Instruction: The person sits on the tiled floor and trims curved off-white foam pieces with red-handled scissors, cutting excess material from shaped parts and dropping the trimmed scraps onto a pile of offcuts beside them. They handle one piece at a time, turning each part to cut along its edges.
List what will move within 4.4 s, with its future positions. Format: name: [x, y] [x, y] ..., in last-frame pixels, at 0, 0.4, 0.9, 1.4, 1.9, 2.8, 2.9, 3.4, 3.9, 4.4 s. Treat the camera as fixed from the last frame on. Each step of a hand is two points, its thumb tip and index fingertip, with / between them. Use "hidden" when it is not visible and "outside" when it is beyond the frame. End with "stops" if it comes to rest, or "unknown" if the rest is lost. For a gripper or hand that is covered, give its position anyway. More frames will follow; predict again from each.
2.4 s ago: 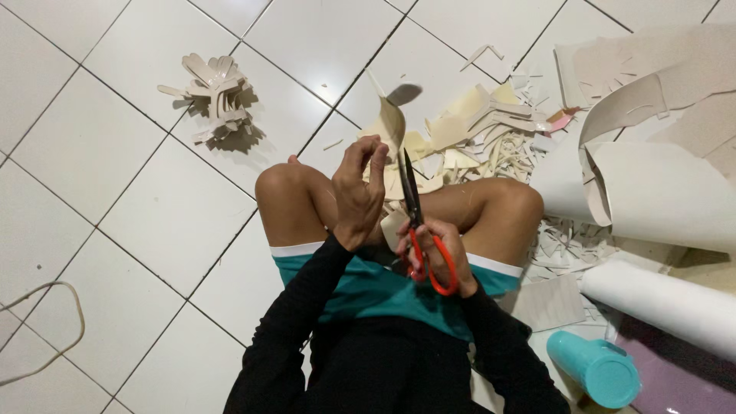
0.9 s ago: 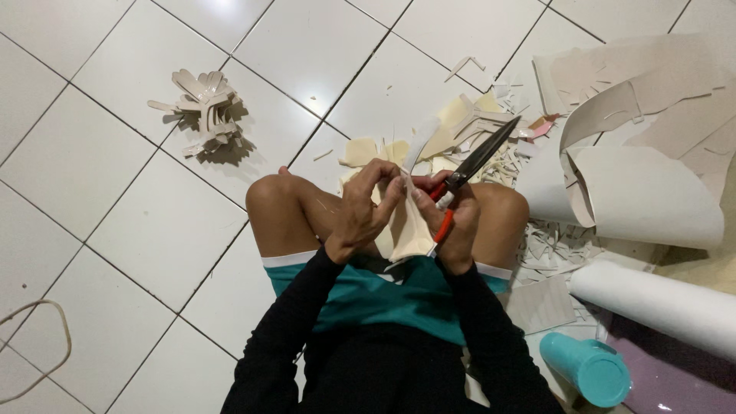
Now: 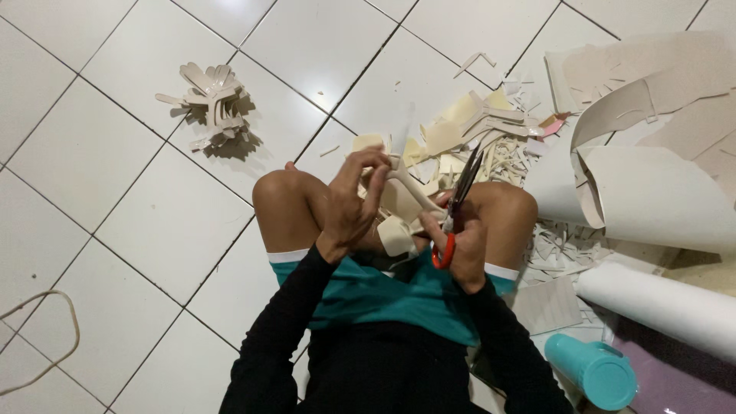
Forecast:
red-handled scissors: [453, 210] [432, 208] [414, 222] [416, 219] [435, 213] [407, 226] [406, 227] [407, 217] [405, 218] [414, 234]
beige foam-backed strap piece: [401, 190] [357, 171] [341, 166] [356, 177] [341, 126] [377, 138] [376, 139] [379, 147] [381, 167] [382, 176]
left hand: [383, 168]/[380, 162] [391, 171]/[395, 166] [369, 162]/[373, 158] [382, 171]/[385, 163] [361, 156]/[358, 143] [362, 171]/[362, 145] [357, 165]/[362, 147] [381, 183]/[377, 170] [370, 160]/[370, 155] [362, 156]/[364, 137]
right hand: [424, 217]/[436, 202] [415, 198]/[433, 182] [420, 228]/[407, 241] [420, 228]/[400, 230] [427, 220]/[422, 227] [405, 232]/[404, 248] [402, 235]/[403, 249] [408, 219]/[397, 233] [408, 228]/[395, 240] [408, 230]/[405, 247]

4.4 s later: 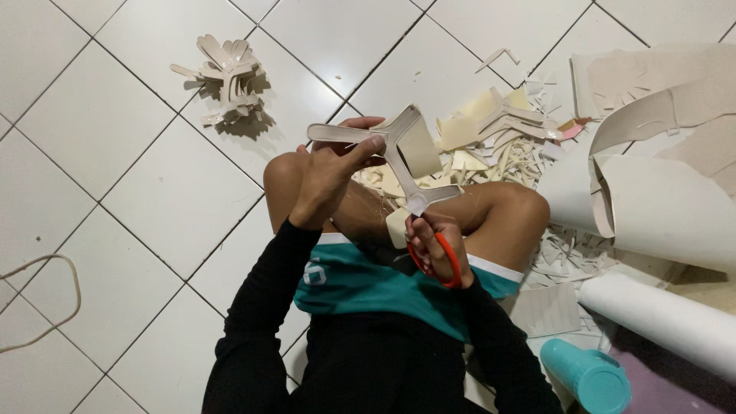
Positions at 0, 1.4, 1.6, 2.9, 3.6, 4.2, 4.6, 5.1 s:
red-handled scissors: [423, 227] [430, 212] [438, 210] [428, 229] [406, 215] [387, 204] [480, 207] [499, 214]
beige foam-backed strap piece: [397, 164] [369, 190] [367, 154] [384, 187] [230, 81] [233, 83] [223, 82] [223, 82]
left hand: [379, 143]/[382, 123] [383, 158]/[379, 156] [382, 163]/[372, 136] [383, 183]/[383, 156] [226, 77]/[224, 66] [247, 82]/[236, 70] [388, 108]/[389, 96] [492, 131]/[503, 129]
right hand: [419, 222]/[413, 240] [430, 217]/[421, 233] [430, 219]/[425, 231] [427, 235]/[422, 250] [401, 216]/[399, 232] [375, 210]/[380, 217] [464, 214]/[470, 210] [484, 212]/[479, 212]

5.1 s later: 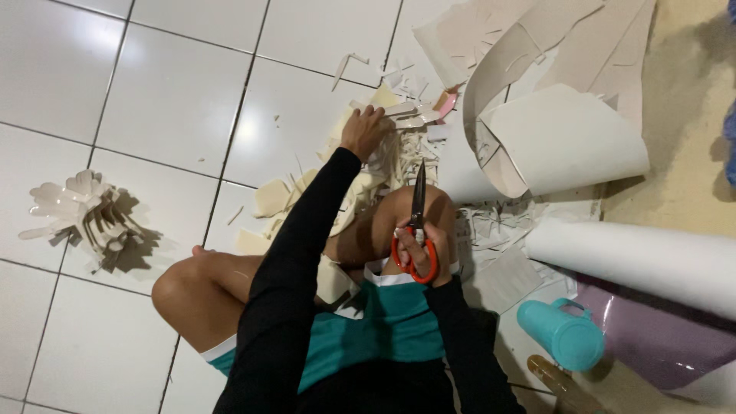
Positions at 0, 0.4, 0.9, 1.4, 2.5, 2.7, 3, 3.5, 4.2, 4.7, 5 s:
red-handled scissors: [416, 223] [411, 223] [408, 220] [400, 224] [390, 207] [393, 205] [357, 258] [356, 266] [347, 244] [356, 237] [338, 287]
beige foam-backed strap piece: [381, 114] [376, 113] [352, 117] [305, 177] [310, 241] [314, 230] [277, 259] [271, 268] [271, 241] [281, 249] [237, 238]
left hand: [384, 131]/[393, 123] [359, 143]/[367, 140] [342, 139]/[345, 137] [306, 164]/[303, 152] [269, 244]/[260, 226] [286, 238]/[280, 222] [274, 249]/[266, 230] [283, 259]/[274, 239] [305, 249]/[297, 244] [284, 251]/[282, 244] [266, 248]/[265, 243]
right hand: [400, 230]/[398, 228] [394, 232]/[392, 230] [392, 230]/[391, 227] [388, 233]/[384, 231] [354, 228]/[365, 210] [359, 220]/[368, 205] [341, 279]/[357, 250] [339, 291]/[358, 265] [322, 261]/[328, 245] [325, 256]/[334, 241] [352, 283]/[340, 305]

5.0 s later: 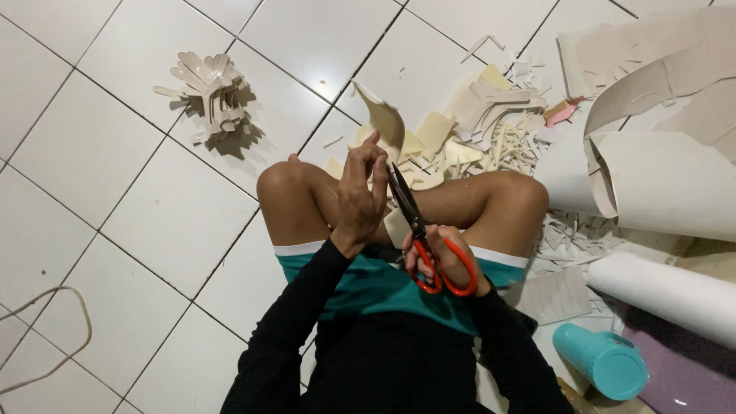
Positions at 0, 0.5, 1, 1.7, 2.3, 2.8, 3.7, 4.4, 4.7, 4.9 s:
red-handled scissors: [417, 227] [477, 188] [453, 194] [442, 227] [460, 212] [465, 183] [428, 227] [454, 208] [422, 228] [419, 233]
beige foam-backed strap piece: [385, 127] [417, 178] [422, 183] [408, 205] [414, 210] [370, 157] [358, 167] [331, 125] [383, 136] [386, 145]
left hand: [381, 159]/[380, 155] [405, 190]/[402, 187] [441, 174]/[430, 159] [399, 166]/[401, 159] [410, 178]/[412, 166] [386, 159]/[393, 161] [377, 166]/[380, 155] [362, 151]/[367, 141] [369, 182]/[377, 147] [373, 190]/[381, 151]
right hand: [438, 224]/[408, 246] [440, 191]/[455, 179] [441, 179]/[459, 167] [451, 229]/[431, 236] [432, 234]/[439, 218] [438, 199]/[455, 175] [440, 241]/[414, 240] [458, 214]/[438, 224] [427, 236]/[411, 238] [426, 247]/[413, 247]

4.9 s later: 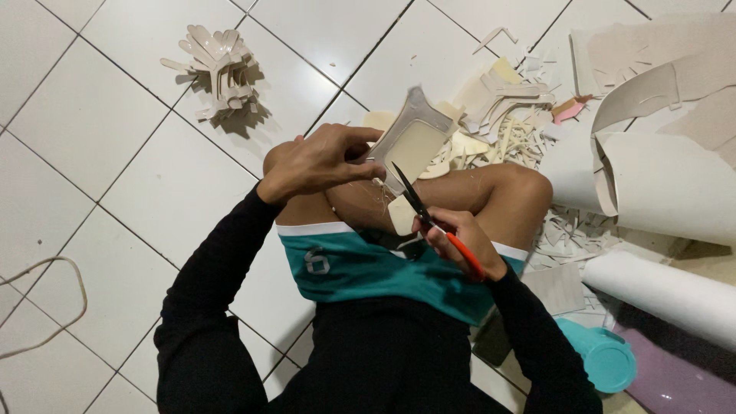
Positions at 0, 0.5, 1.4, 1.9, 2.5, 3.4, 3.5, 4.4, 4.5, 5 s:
red-handled scissors: [424, 219] [426, 220] [417, 202] [419, 210] [423, 204] [430, 204] [433, 203] [432, 221] [433, 222] [429, 217]
beige foam-backed strap piece: [398, 128] [396, 131] [393, 142] [398, 159] [417, 173] [372, 178] [372, 179] [366, 166] [367, 165] [380, 176]
left hand: [382, 172]/[392, 134] [384, 175]/[392, 145] [404, 181]/[394, 124] [390, 149]/[396, 139] [395, 157]/[387, 152] [383, 145]/[376, 144] [385, 147]/[379, 145] [386, 176]/[376, 163] [386, 175]/[378, 162] [386, 170]/[381, 162]
right hand: [432, 232]/[417, 233] [424, 236]/[429, 245] [420, 216]/[410, 229] [425, 216]/[416, 233] [429, 211]/[405, 213] [433, 213]/[420, 219] [436, 210]/[423, 223] [435, 232]/[433, 242] [434, 232]/[434, 246] [433, 230]/[425, 244]

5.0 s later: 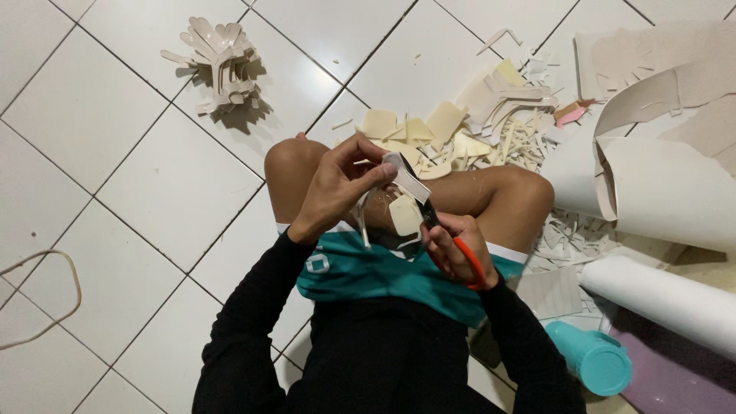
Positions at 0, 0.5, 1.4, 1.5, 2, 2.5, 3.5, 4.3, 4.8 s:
red-handled scissors: [431, 219] [412, 197] [392, 192] [418, 191] [510, 215] [502, 207] [498, 196] [471, 201] [468, 204]
beige foam-backed strap piece: [385, 176] [257, 106] [214, 66] stops
beige foam-backed strap piece: [499, 94] [499, 94] [499, 94] [499, 94] [499, 94] [507, 92] [481, 156] [451, 145] [451, 154]
left hand: [390, 169]/[385, 162] [310, 137]/[320, 132] [277, 93]/[283, 82] [304, 103]/[313, 95] [473, 127]/[480, 124] [470, 118]/[482, 119] [447, 144]/[448, 135] [416, 150]/[413, 134] [421, 159]/[418, 140]
right hand: [436, 231]/[426, 245] [414, 199]/[404, 214] [382, 192]/[383, 198] [410, 194]/[408, 199] [504, 213]/[491, 217] [494, 204]/[484, 207] [493, 201]/[474, 197] [448, 211]/[476, 193] [442, 220]/[475, 200]

